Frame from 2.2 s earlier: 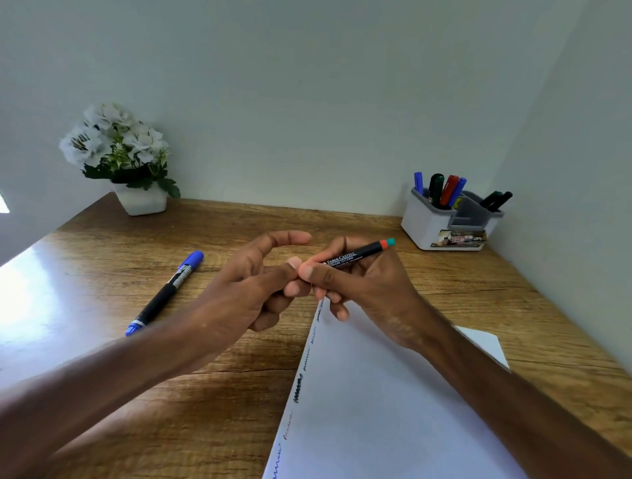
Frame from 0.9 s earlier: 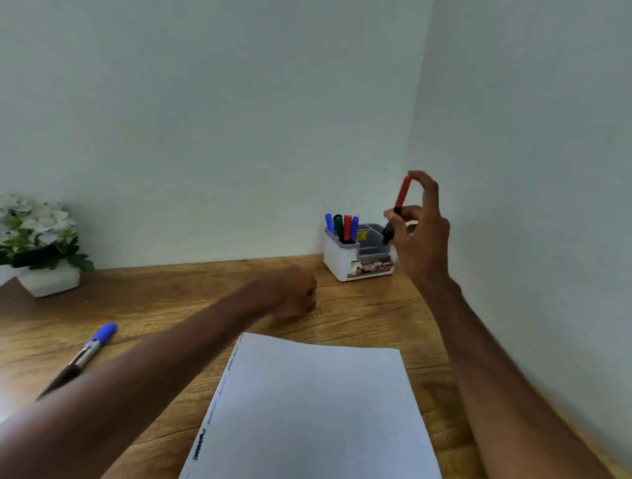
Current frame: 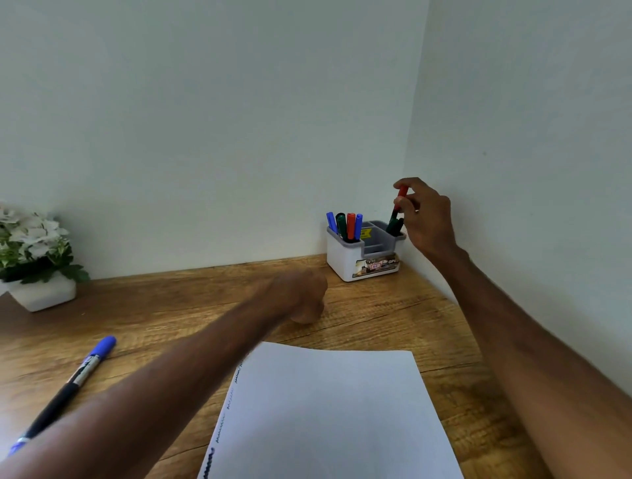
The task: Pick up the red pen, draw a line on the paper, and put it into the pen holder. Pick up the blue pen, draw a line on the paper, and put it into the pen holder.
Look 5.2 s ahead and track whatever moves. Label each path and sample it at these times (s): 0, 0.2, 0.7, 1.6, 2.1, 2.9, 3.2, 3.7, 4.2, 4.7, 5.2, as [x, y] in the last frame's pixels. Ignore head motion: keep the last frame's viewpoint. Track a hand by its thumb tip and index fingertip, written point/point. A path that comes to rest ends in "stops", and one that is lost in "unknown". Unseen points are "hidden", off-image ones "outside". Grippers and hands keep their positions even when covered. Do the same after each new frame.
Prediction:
black pen with red cap: [395, 211] [388, 213] [387, 217] [384, 226] stops
blue permanent marker: [67, 392] [67, 392] [67, 392] [67, 392] [124, 379] [255, 352] [251, 356] [291, 330] [290, 327] [265, 408] [269, 405]
blue marker cap: [102, 348] [102, 348] [102, 348] [102, 348] [115, 338] [237, 339] [235, 341] [228, 360] [208, 361] [204, 353] [212, 354]
white paper sheets: [328, 420] [328, 420] [328, 420] [328, 420] [328, 420] [328, 420] [328, 420] [326, 449] [296, 413] [274, 417] [274, 417]
left hand: [322, 302]/[316, 300] [322, 302]/[317, 299] [323, 303]/[315, 301] [108, 308]/[115, 312] [110, 299]/[121, 302] [218, 357]/[231, 325] [213, 358]/[230, 321] [238, 443]/[246, 380] [234, 432]/[220, 383] [218, 409]/[232, 356] [216, 437]/[234, 353]
right hand: [400, 196]/[397, 185] [396, 196]/[391, 187] [385, 201]/[378, 193] [75, 381]/[83, 376] [109, 358]/[107, 346] [228, 351]/[219, 334] [214, 356]/[218, 342] [291, 323]/[262, 293] [249, 317]/[235, 318] [216, 457]/[206, 437] [229, 456]/[219, 467]

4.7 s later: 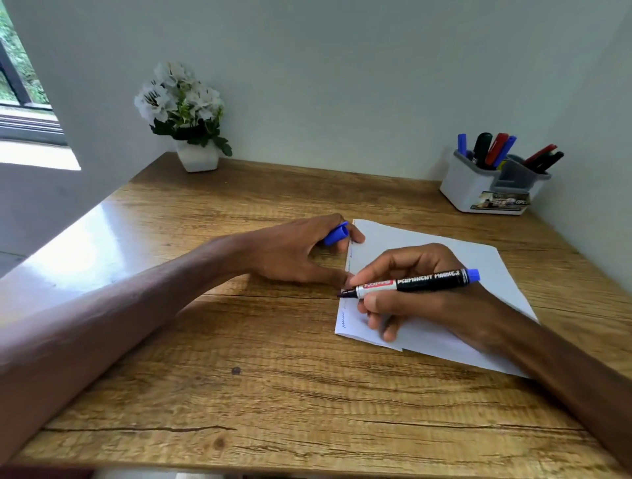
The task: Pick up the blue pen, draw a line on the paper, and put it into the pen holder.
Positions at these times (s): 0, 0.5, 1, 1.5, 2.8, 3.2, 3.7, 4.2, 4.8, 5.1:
blue permanent marker: [413, 283] [413, 283] [410, 288] [408, 284] [405, 271] [437, 233] [444, 233] [431, 234] [444, 238] [474, 185]
blue marker cap: [336, 234] [339, 239] [339, 239] [338, 239] [338, 238] [337, 217] [355, 227] [363, 234] [383, 246] [415, 173]
left hand: [359, 277]/[365, 242] [354, 297]/[361, 242] [346, 302]/[361, 240] [347, 302]/[363, 239] [346, 293]/[363, 241] [351, 221]/[352, 229] [363, 236]/[371, 227] [378, 246]/[373, 252] [386, 256]/[395, 276] [431, 182]/[426, 184]
right hand: [365, 307]/[356, 291] [370, 312]/[365, 316] [364, 317]/[358, 320] [362, 313]/[357, 315] [364, 295]/[362, 296] [406, 227]/[385, 225] [421, 228]/[388, 221] [401, 234]/[398, 237] [409, 246]/[405, 243] [480, 177]/[461, 176]

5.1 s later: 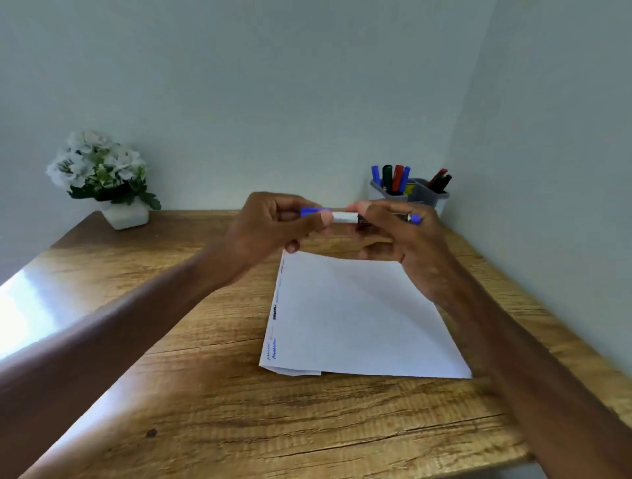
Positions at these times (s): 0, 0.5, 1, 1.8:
blue permanent marker: [359, 217] [428, 179] [442, 152] [430, 177]
blue marker cap: [312, 212] [438, 150] [454, 129] [436, 167]
left hand: [326, 219]/[326, 219] [399, 188]/[387, 189] [377, 253]/[356, 244] [377, 253]/[362, 239]
right hand: [363, 211]/[352, 210] [420, 184]/[423, 174] [445, 144]/[450, 123] [432, 163]/[438, 148]

